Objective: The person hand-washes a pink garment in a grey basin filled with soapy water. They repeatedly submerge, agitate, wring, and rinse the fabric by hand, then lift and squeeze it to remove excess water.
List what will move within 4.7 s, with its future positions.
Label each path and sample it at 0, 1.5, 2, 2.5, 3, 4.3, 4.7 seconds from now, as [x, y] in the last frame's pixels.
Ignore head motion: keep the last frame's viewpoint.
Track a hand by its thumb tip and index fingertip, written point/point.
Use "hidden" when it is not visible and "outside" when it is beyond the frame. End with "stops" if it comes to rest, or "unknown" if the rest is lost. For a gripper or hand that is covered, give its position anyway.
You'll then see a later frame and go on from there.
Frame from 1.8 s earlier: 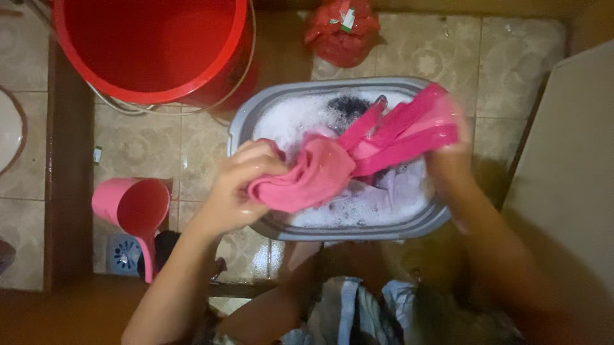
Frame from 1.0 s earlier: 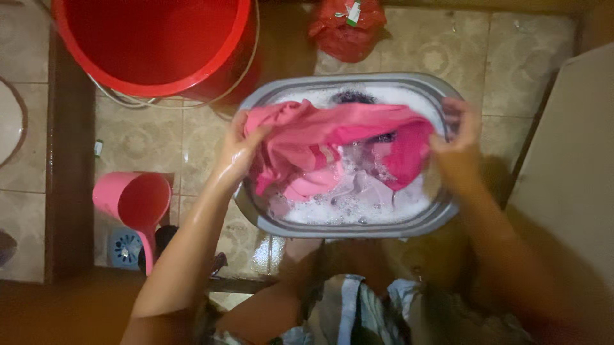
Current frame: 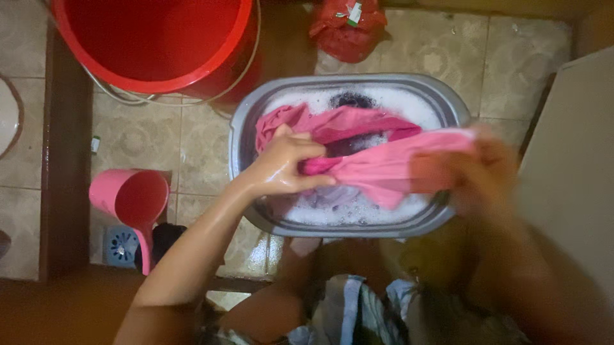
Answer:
pink garment with magenta trim: [360, 153] [313, 162] [308, 151] [336, 141] [317, 164] [438, 161] [361, 138]
left hand: [327, 184]/[317, 170] [264, 182]/[252, 162] [192, 139]/[177, 128] [321, 174]/[331, 152] [326, 168]/[317, 148] [333, 182]/[331, 171] [300, 175]/[316, 166]
right hand: [445, 159]/[450, 152] [333, 206]/[329, 162] [447, 151]/[447, 152] [337, 177]/[342, 142] [344, 177]/[346, 171] [489, 150]/[502, 132] [418, 110]/[436, 90]

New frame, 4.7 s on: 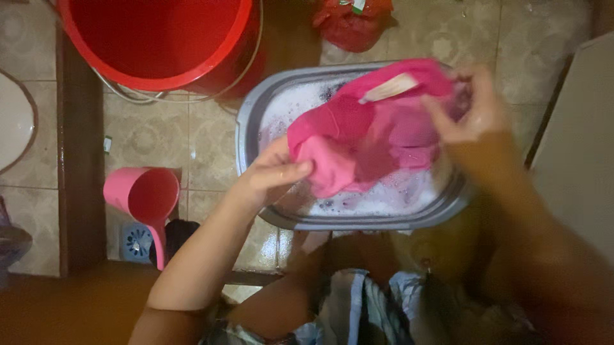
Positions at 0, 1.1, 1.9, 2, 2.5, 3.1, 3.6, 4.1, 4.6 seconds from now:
pink garment with magenta trim: [369, 129] [318, 135] [341, 139] [342, 138] [343, 158] [343, 149] [342, 154] [345, 149] [342, 168]
left hand: [306, 168]/[323, 158] [260, 133]/[246, 98] [328, 184]/[335, 132] [318, 181]/[331, 146] [321, 154]/[318, 153] [317, 155]/[322, 141] [345, 149]/[343, 139] [302, 159]/[306, 141] [324, 155]/[321, 147]
right hand: [428, 100]/[448, 78] [400, 171]/[397, 165] [358, 179]/[348, 142] [358, 164]/[339, 146] [357, 166]/[352, 155] [385, 163]/[370, 136] [342, 158]/[348, 125] [393, 156]/[389, 140] [354, 180]/[350, 132]

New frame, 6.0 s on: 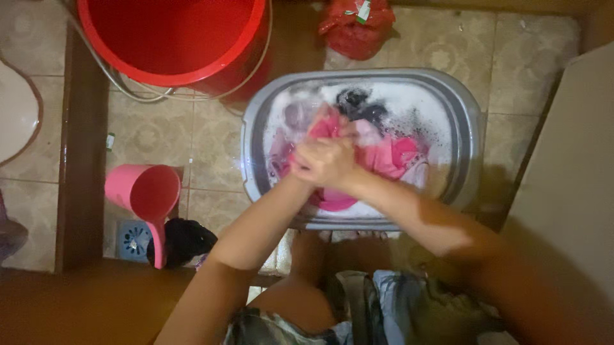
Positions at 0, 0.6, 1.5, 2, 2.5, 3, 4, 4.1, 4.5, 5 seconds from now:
pink garment with magenta trim: [350, 161] [356, 167] [354, 153] [345, 149] [342, 153] [347, 169] [353, 172] [364, 166] [367, 165] [351, 166]
left hand: [322, 107]/[335, 119] [330, 126]/[343, 124] [349, 118]/[358, 90] [283, 96]/[288, 98] [342, 170]/[331, 122] [328, 155]/[325, 151] [314, 143]/[337, 142] [320, 137]/[337, 145] [329, 142]/[355, 141] [324, 129]/[328, 129]
right hand: [293, 155]/[305, 155] [337, 112]/[346, 121] [343, 128]/[363, 91] [407, 120]/[404, 119] [335, 154]/[336, 123] [353, 149]/[349, 137] [312, 143]/[321, 148] [309, 150]/[317, 152] [330, 148]/[335, 143] [356, 134]/[356, 123]

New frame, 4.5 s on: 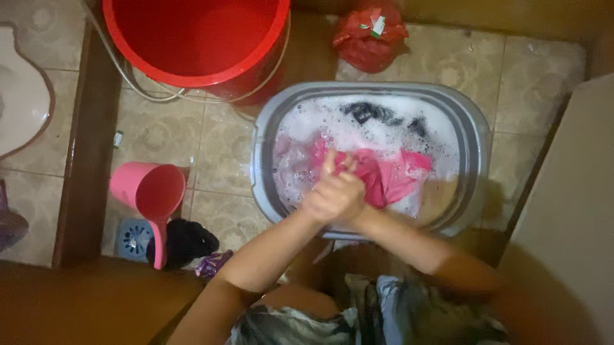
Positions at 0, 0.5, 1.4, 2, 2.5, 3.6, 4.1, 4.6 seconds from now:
pink garment with magenta trim: [369, 174] [354, 175] [359, 184] [364, 178] [354, 167] [356, 154] [341, 152] [354, 160]
left hand: [334, 150]/[359, 151] [329, 137]/[333, 138] [337, 143]/[353, 144] [332, 142]/[350, 141] [324, 142]/[317, 131] [346, 162]/[344, 158] [275, 113]/[288, 103] [337, 136]/[355, 139]
right hand: [335, 156]/[339, 151] [361, 144]/[360, 133] [318, 148]/[329, 150] [327, 157]/[336, 162] [382, 109]/[395, 116] [363, 160]/[363, 151] [402, 135]/[392, 123] [336, 125]/[344, 133]

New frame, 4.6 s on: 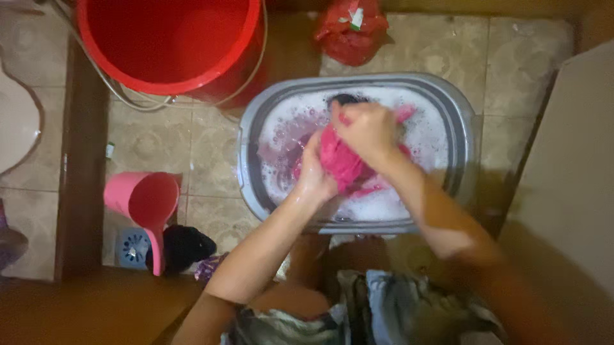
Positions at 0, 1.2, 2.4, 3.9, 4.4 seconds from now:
pink garment with magenta trim: [342, 156] [333, 147] [335, 156] [331, 148] [335, 152]
left hand: [325, 133]/[343, 135] [319, 156]/[309, 142] [337, 160]/[348, 162] [328, 145]/[346, 145] [337, 168]/[328, 125]
right hand: [322, 122]/[331, 130] [375, 180]/[378, 169] [409, 147]/[428, 124] [312, 161]/[321, 158] [353, 150]/[349, 142]

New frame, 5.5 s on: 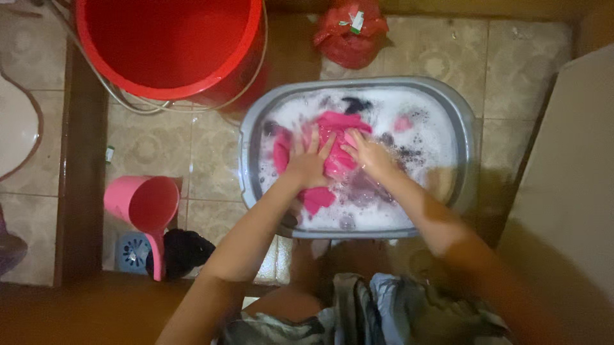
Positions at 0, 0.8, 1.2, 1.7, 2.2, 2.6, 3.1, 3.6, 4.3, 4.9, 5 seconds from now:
pink garment with magenta trim: [331, 151] [348, 154] [350, 154] [337, 174] [339, 169] [336, 156] [332, 160] [316, 168] [342, 146] [328, 169] [325, 170]
left hand: [335, 184]/[333, 136] [358, 174]/[357, 145] [313, 145]/[320, 123] [315, 144]/[342, 144] [312, 146]/[339, 142] [312, 151]/[299, 130] [371, 187]/[368, 171] [261, 166]/[258, 156] [336, 197]/[333, 134] [334, 166]/[331, 149] [332, 157]/[330, 148]
right hand: [345, 145]/[355, 138] [361, 137]/[359, 125] [396, 126]/[387, 112] [307, 133]/[317, 136] [330, 120]/[332, 112] [371, 173]/[381, 161] [385, 171]/[393, 139] [392, 169]/[382, 158] [366, 176]/[373, 130] [370, 162]/[367, 156] [376, 166]/[376, 165]

